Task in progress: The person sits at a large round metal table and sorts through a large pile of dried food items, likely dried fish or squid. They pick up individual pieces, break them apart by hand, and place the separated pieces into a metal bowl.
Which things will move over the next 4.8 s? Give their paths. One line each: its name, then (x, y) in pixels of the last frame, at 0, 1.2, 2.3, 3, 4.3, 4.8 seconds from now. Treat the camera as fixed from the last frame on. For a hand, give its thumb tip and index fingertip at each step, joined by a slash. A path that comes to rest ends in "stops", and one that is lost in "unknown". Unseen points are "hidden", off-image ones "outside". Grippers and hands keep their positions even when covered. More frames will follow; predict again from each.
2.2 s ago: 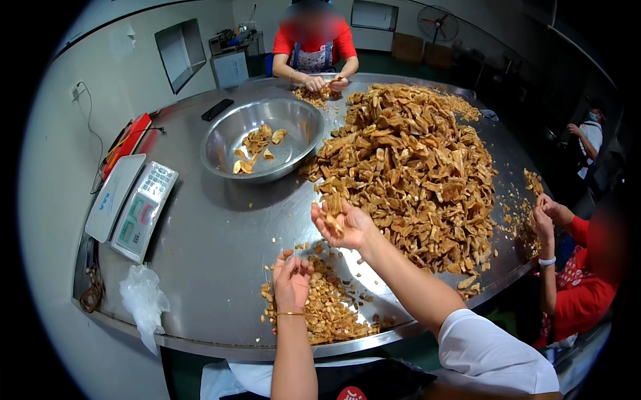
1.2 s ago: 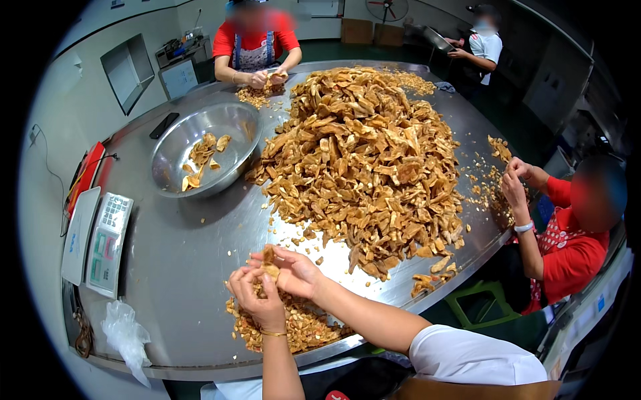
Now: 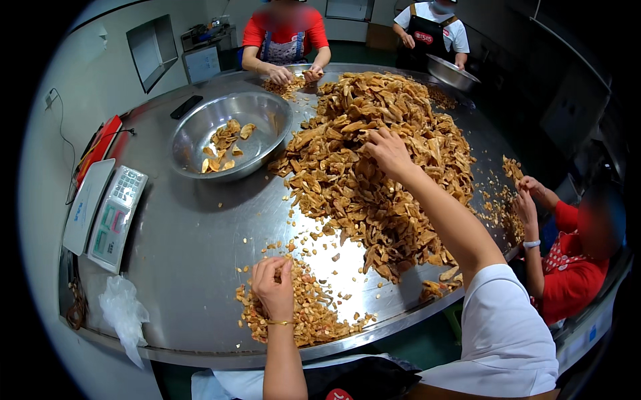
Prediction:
small pale dried food piece: hidden (296, 240) (293, 255) (286, 256) (293, 258) (292, 256)
right hand: (376, 152)/(372, 149) (306, 236)/(305, 238) (297, 257)/(297, 258) (305, 246)/(308, 244) (297, 259)/(298, 259) (295, 257)/(296, 260)

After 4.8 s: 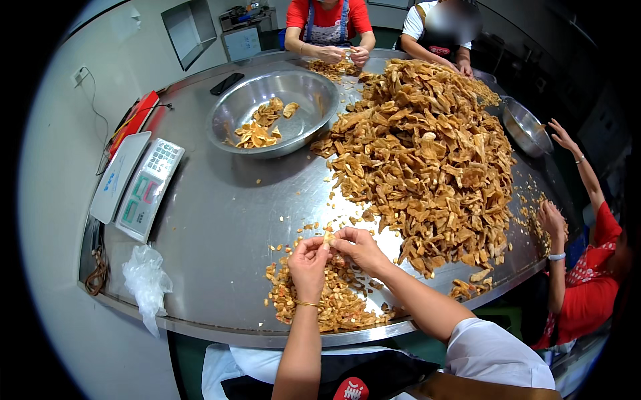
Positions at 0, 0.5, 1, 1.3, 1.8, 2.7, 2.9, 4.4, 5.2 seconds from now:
left hand: (326, 243)/(323, 239) (325, 243)/(321, 239) (320, 241)/(316, 237) (320, 240)/(318, 236) (324, 239)/(320, 234) (277, 240)/(289, 236) (288, 235)/(300, 235) (315, 243)/(317, 242) (320, 245)/(320, 245)
right hand: (332, 240)/(332, 243) (331, 239)/(331, 243) (341, 229)/(342, 225) (337, 235)/(333, 228) (352, 223)/(356, 221) (430, 157)/(422, 145) (432, 150)/(430, 146) (333, 240)/(331, 234) (328, 246)/(327, 235)

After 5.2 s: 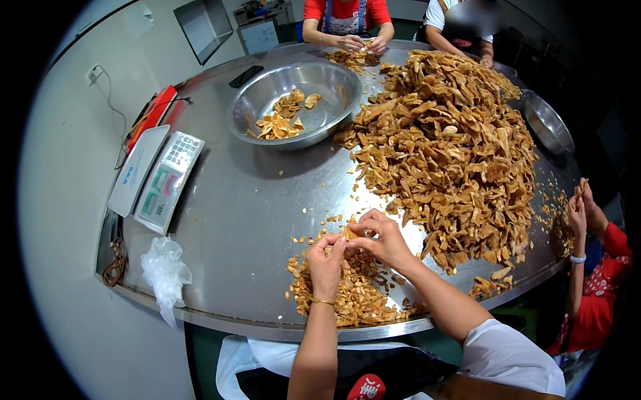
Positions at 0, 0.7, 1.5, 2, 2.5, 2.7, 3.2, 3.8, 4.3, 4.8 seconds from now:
broad tan dried food slice: (350, 235) (355, 236) (329, 247) (334, 252) (340, 262) hidden hidden hidden hidden hidden
left hand: (343, 238)/(343, 238) (342, 231)/(344, 229) (315, 231)/(327, 233) (328, 234)/(332, 225) (342, 233)/(344, 231) (346, 235)/(345, 235) (354, 238)/(349, 237) (335, 232)/(341, 242) (337, 236)/(340, 249) (345, 235)/(343, 245)
right hand: (352, 239)/(351, 228) (364, 221)/(359, 228) (436, 156)/(437, 150) (430, 157)/(434, 150) (357, 244)/(354, 228) (361, 244)/(359, 222) (360, 244)/(365, 232) (351, 248)/(354, 228) (349, 244)/(352, 226) (357, 233)/(357, 228)

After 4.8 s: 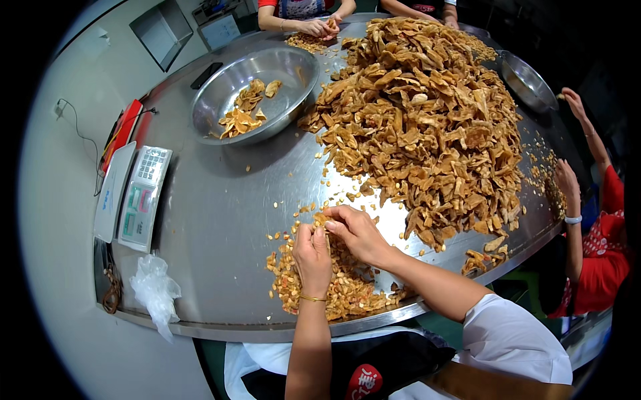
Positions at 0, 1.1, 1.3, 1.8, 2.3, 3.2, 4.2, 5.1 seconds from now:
seedy golden dried food slice: (322, 222) (324, 222) (330, 225) (330, 227) (319, 229) (321, 232) (329, 231) (328, 234)
left hand: (318, 226)/(318, 236) (327, 233)/(326, 235) (330, 232)/(327, 240) (331, 232)/(321, 246) (325, 226)/(323, 224) (321, 231)/(322, 224) (328, 233)/(327, 223) (322, 232)/(322, 227)
right hand: (329, 222)/(330, 216) (330, 222)/(334, 219) (336, 213)/(340, 226) (331, 214)/(343, 223) (329, 222)/(336, 224) (329, 225)/(328, 206) (331, 212)/(342, 234) (329, 226)/(334, 219)

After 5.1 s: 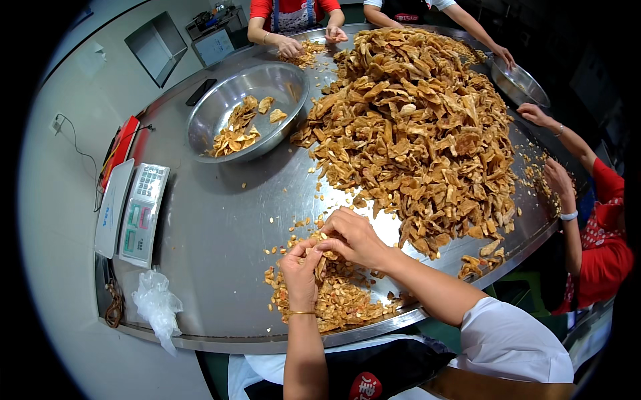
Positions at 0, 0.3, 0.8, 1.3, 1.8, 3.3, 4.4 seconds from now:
seedy golden dried food slice: (322, 247) (328, 248) (306, 232) (317, 237) (315, 239) (319, 243) (329, 248)
left hand: (317, 245)/(316, 240) (321, 243)/(320, 239) (293, 240)/(291, 236) (318, 242)/(313, 237) (315, 240)/(315, 239) (326, 249)/(328, 245) (330, 250)/(322, 250)
right hand: (323, 239)/(328, 232) (325, 229)/(333, 231) (329, 232)/(331, 235) (332, 238)/(335, 238) (329, 227)/(328, 235) (332, 243)/(321, 234) (332, 226)/(333, 236)

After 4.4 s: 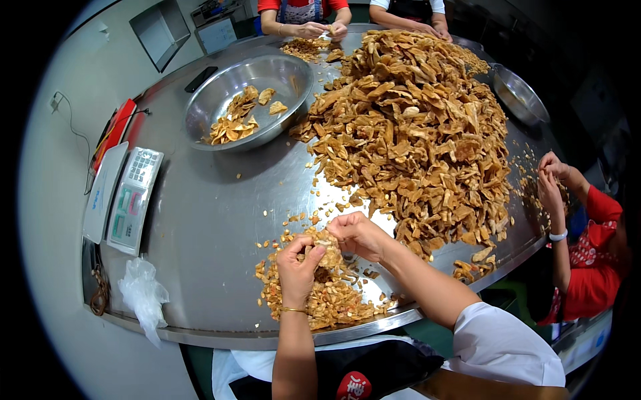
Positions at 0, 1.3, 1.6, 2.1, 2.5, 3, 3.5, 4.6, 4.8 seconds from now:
broad tan dried food slice: hidden hidden hidden (288, 259) (258, 239) hidden hidden hidden hidden
seedy golden dried food slice: (324, 245) (323, 239) (305, 244) (279, 244) (250, 227) hidden hidden hidden hidden
left hand: (325, 247)/(317, 247) (320, 239)/(315, 238) (296, 242)/(293, 240) (262, 238)/(274, 234) (238, 218)/(248, 209) (211, 164)/(224, 153) (301, 224)/(303, 217) (292, 233)/(287, 219) (287, 227)/(292, 218)
right hand: (328, 223)/(328, 233) (320, 216)/(312, 219) (356, 184)/(345, 189) (321, 240)/(327, 243) (320, 260)/(320, 255) (333, 217)/(327, 207) (326, 202)/(327, 195) (332, 191)/(328, 183) (341, 185)/(332, 177)

